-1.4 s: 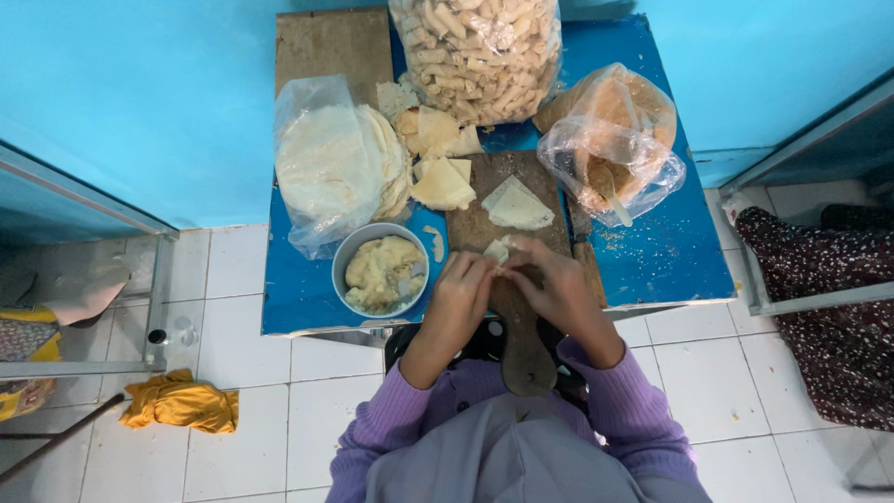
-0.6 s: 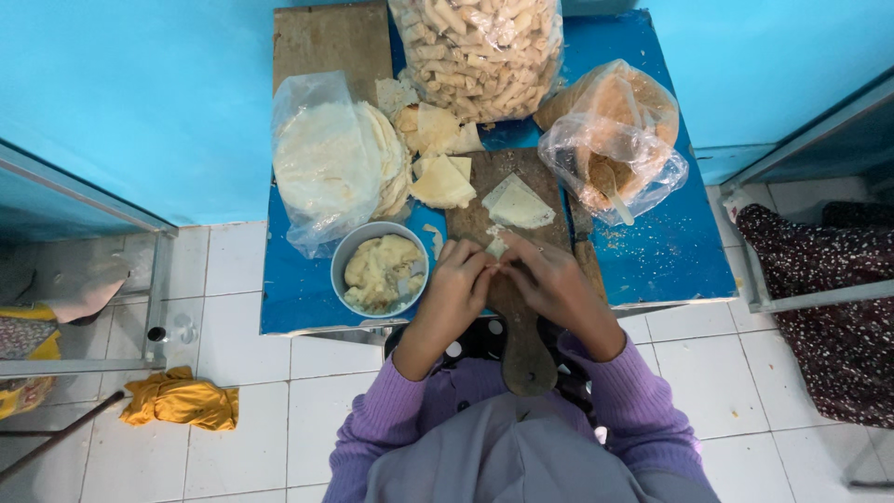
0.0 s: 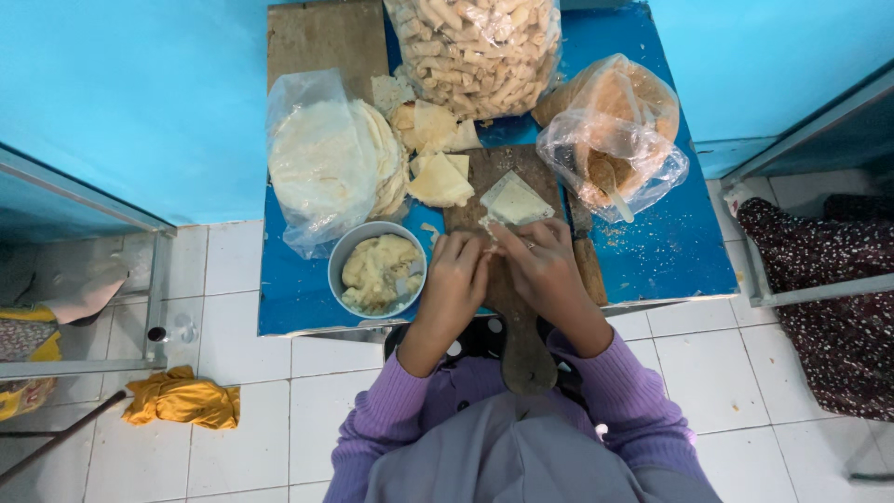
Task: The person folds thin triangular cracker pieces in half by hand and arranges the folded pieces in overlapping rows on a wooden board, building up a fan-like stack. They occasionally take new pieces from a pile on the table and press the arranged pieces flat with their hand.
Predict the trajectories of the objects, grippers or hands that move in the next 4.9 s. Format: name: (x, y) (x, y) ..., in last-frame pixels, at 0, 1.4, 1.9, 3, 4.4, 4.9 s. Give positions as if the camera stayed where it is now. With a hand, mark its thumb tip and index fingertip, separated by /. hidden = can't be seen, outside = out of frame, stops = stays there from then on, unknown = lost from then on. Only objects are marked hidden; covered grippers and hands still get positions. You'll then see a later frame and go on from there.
thin triangular wrapper: (518, 203) (518, 203) (518, 203) (505, 263) (494, 270) (494, 270)
plastic spoon: (616, 198) (616, 198) (614, 191) (623, 187) (569, 233) (613, 195)
left hand: (483, 258)/(483, 246) (505, 241)/(497, 211) (498, 215)/(487, 200) (482, 261)/(476, 245) (469, 271)/(458, 250) (471, 276)/(463, 253)

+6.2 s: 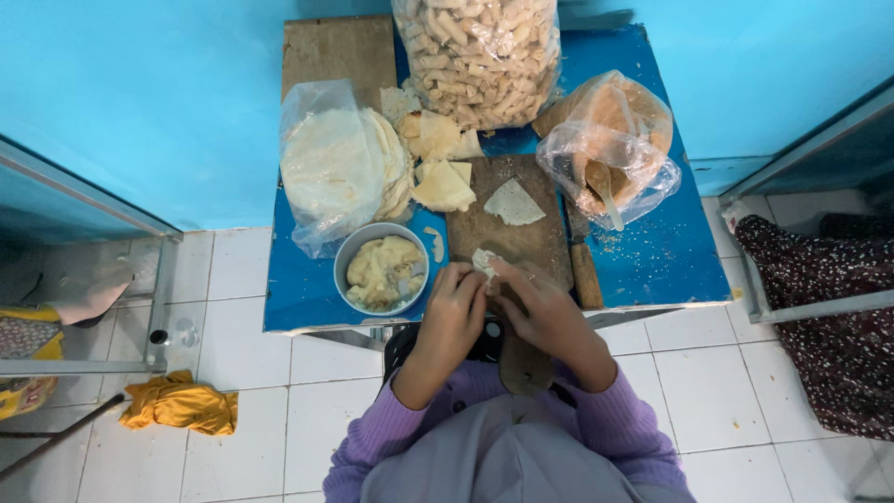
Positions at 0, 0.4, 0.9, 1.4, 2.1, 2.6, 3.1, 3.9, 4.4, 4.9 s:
thin triangular wrapper: (485, 264) (487, 268) (488, 269) (483, 271) (485, 264) (482, 260) (482, 261) (477, 253) (481, 242) (530, 236)
left hand: (482, 289)/(483, 277) (484, 291)/(485, 277) (480, 299)/(484, 278) (474, 289)/(480, 275) (482, 286)/(481, 278) (481, 279)/(480, 272) (478, 279)/(480, 272) (473, 269)/(472, 255) (471, 259)/(464, 229) (495, 258)/(493, 236)
right hand: (498, 299)/(494, 259) (501, 285)/(502, 244) (502, 283)/(501, 250) (502, 299)/(485, 282) (500, 287)/(496, 259) (495, 277)/(487, 250) (498, 273)/(488, 229) (496, 261)/(477, 228) (495, 249)/(487, 223) (536, 249)/(525, 187)

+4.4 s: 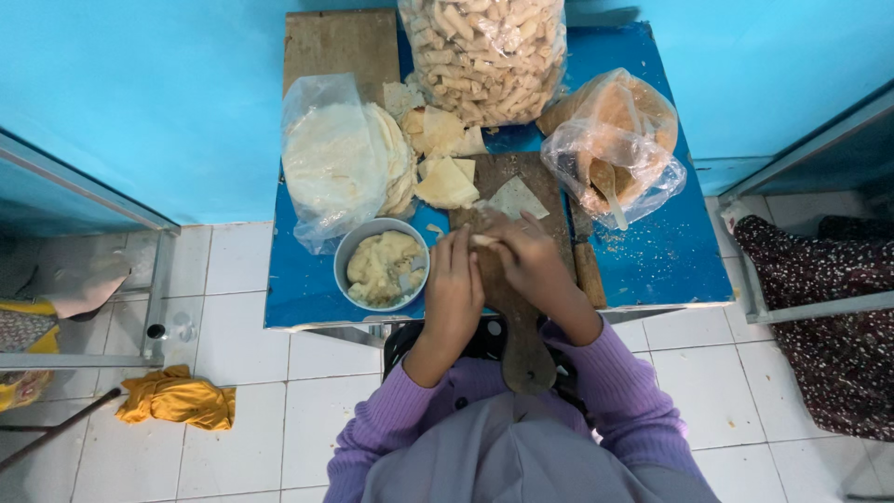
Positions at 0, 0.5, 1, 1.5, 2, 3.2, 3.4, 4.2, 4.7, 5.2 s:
thin triangular wrapper: (483, 240) (532, 235) hidden hidden hidden hidden hidden hidden hidden hidden
thin triangular wrapper: (517, 198) (517, 198) (517, 198) (524, 200) (533, 208) (500, 281) stops
plastic spoon: (615, 203) (615, 203) (615, 203) (615, 203) (626, 192) (578, 231) (537, 266) (620, 187) (628, 201) (628, 201)
left hand: (473, 257)/(466, 227) (497, 257)/(495, 234) (521, 228)/(520, 209) (502, 210)/(495, 191) (512, 195)/(508, 177) (472, 286)/(466, 234) (470, 283)/(462, 232) (467, 290)/(439, 232) (485, 283)/(469, 235) (484, 291)/(482, 245)
right hand: (497, 247)/(489, 221) (539, 247)/(528, 185) outside (620, 204)/(637, 175) (626, 195)/(634, 171) (620, 238)/(625, 217) (578, 267)/(578, 246) (640, 207)/(649, 187) (519, 285)/(528, 251) (521, 279)/(530, 243)

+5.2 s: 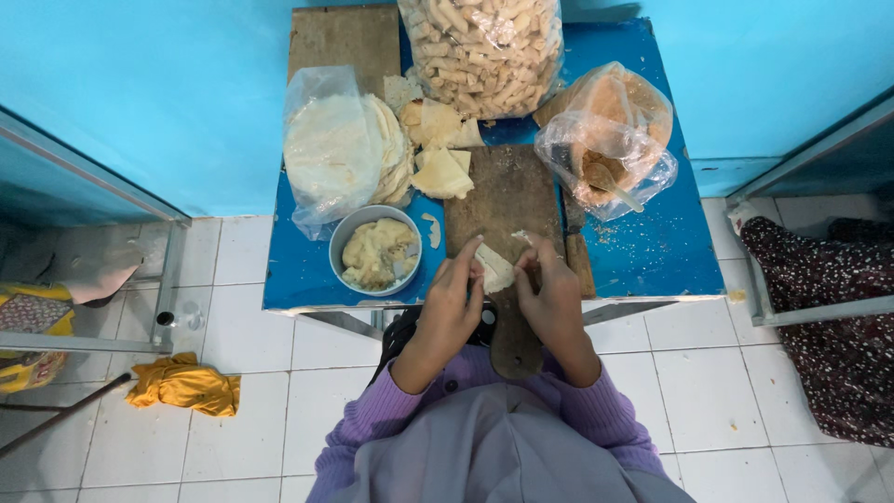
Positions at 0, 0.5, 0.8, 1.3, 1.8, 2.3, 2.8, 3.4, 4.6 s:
thin triangular wrapper: (494, 268) (489, 262) (488, 264) (487, 264) (487, 254) (484, 252) (482, 254) (479, 242) hidden
left hand: (479, 281)/(477, 236) (482, 281)/(483, 250) (484, 284)/(485, 276) (479, 290)/(486, 275) (480, 274)/(482, 267) (480, 269)/(481, 262) (477, 267)/(475, 258) (473, 263)/(470, 235) (355, 279)/(341, 263)
right hand: (517, 271)/(526, 235) (495, 282)/(505, 245) (499, 295)/(501, 253) (499, 296)/(497, 252) (499, 272)/(499, 243) (496, 263)/(490, 228) (498, 268)/(486, 233) (504, 258)/(488, 226) (490, 5)/outside

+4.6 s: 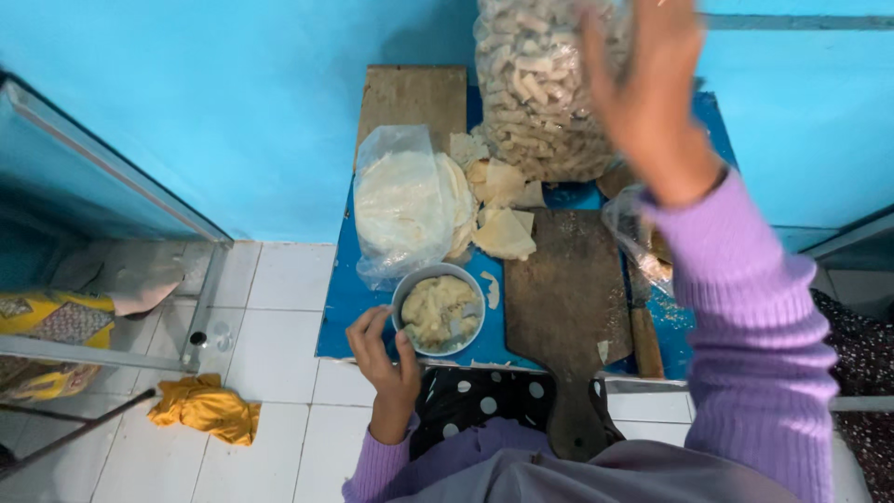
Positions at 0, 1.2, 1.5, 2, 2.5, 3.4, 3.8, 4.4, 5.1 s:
stack of cut wrappers: (504, 233) (575, 220) (593, 258) (565, 196) (563, 201) (570, 206) (539, 194) (523, 189) (518, 190)
thin triangular wrapper: hidden hidden hidden hidden hidden hidden (610, 187) (563, 245) (563, 245)
left hand: (401, 328)/(388, 309) (477, 332)/(403, 271) (534, 364)/(507, 296) (526, 178)/(542, 159) (563, 194)/(541, 157) (559, 184)/(544, 156) (530, 193)/(506, 158) (515, 191)/(489, 161) (509, 191)/(481, 161)
right hand: (570, 81)/(581, 53) (594, 217)/(600, 169) (609, 267)/(645, 216) (574, 225)/(581, 171) (577, 198)/(591, 154) (576, 197)/(588, 157) (627, 169)/(654, 135) (576, 209)/(586, 162) (557, 219)/(552, 189)

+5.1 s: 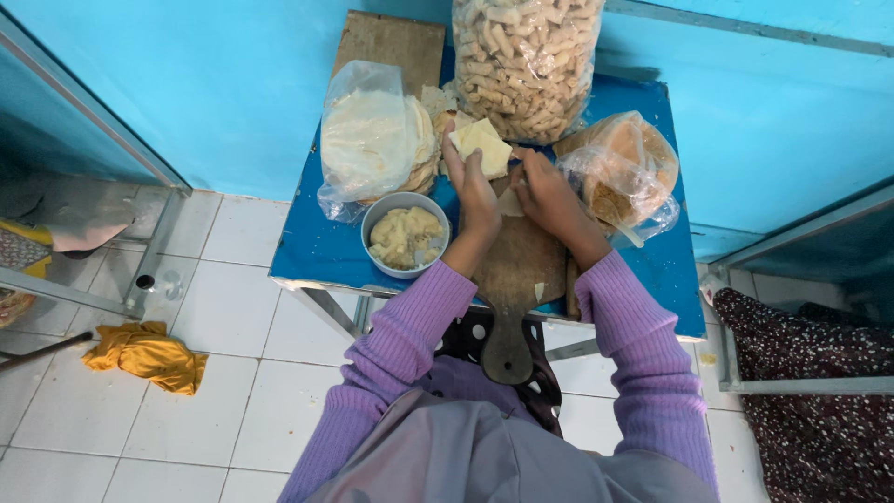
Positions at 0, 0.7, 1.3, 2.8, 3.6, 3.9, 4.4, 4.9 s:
stack of cut wrappers: (482, 147) (511, 153) (474, 152) (524, 160) (488, 156) stops
thin triangular wrapper: hidden hidden (566, 157) (522, 211) stops
thin triangular wrapper: hidden hidden hidden hidden (573, 155) (512, 196) (513, 201) (506, 203)
left hand: (475, 152)/(451, 120) (482, 144)/(494, 121) (475, 162)/(447, 130) (518, 170)/(514, 130) (483, 156)/(469, 127) (475, 154)/(457, 123) stops
right hand: (518, 184)/(515, 154) (512, 181)/(538, 152) (572, 149)/(596, 126) (531, 176)/(544, 153) (575, 150)/(604, 125) (528, 204)/(525, 173) (530, 205)/(528, 180) (513, 200)/(516, 173)

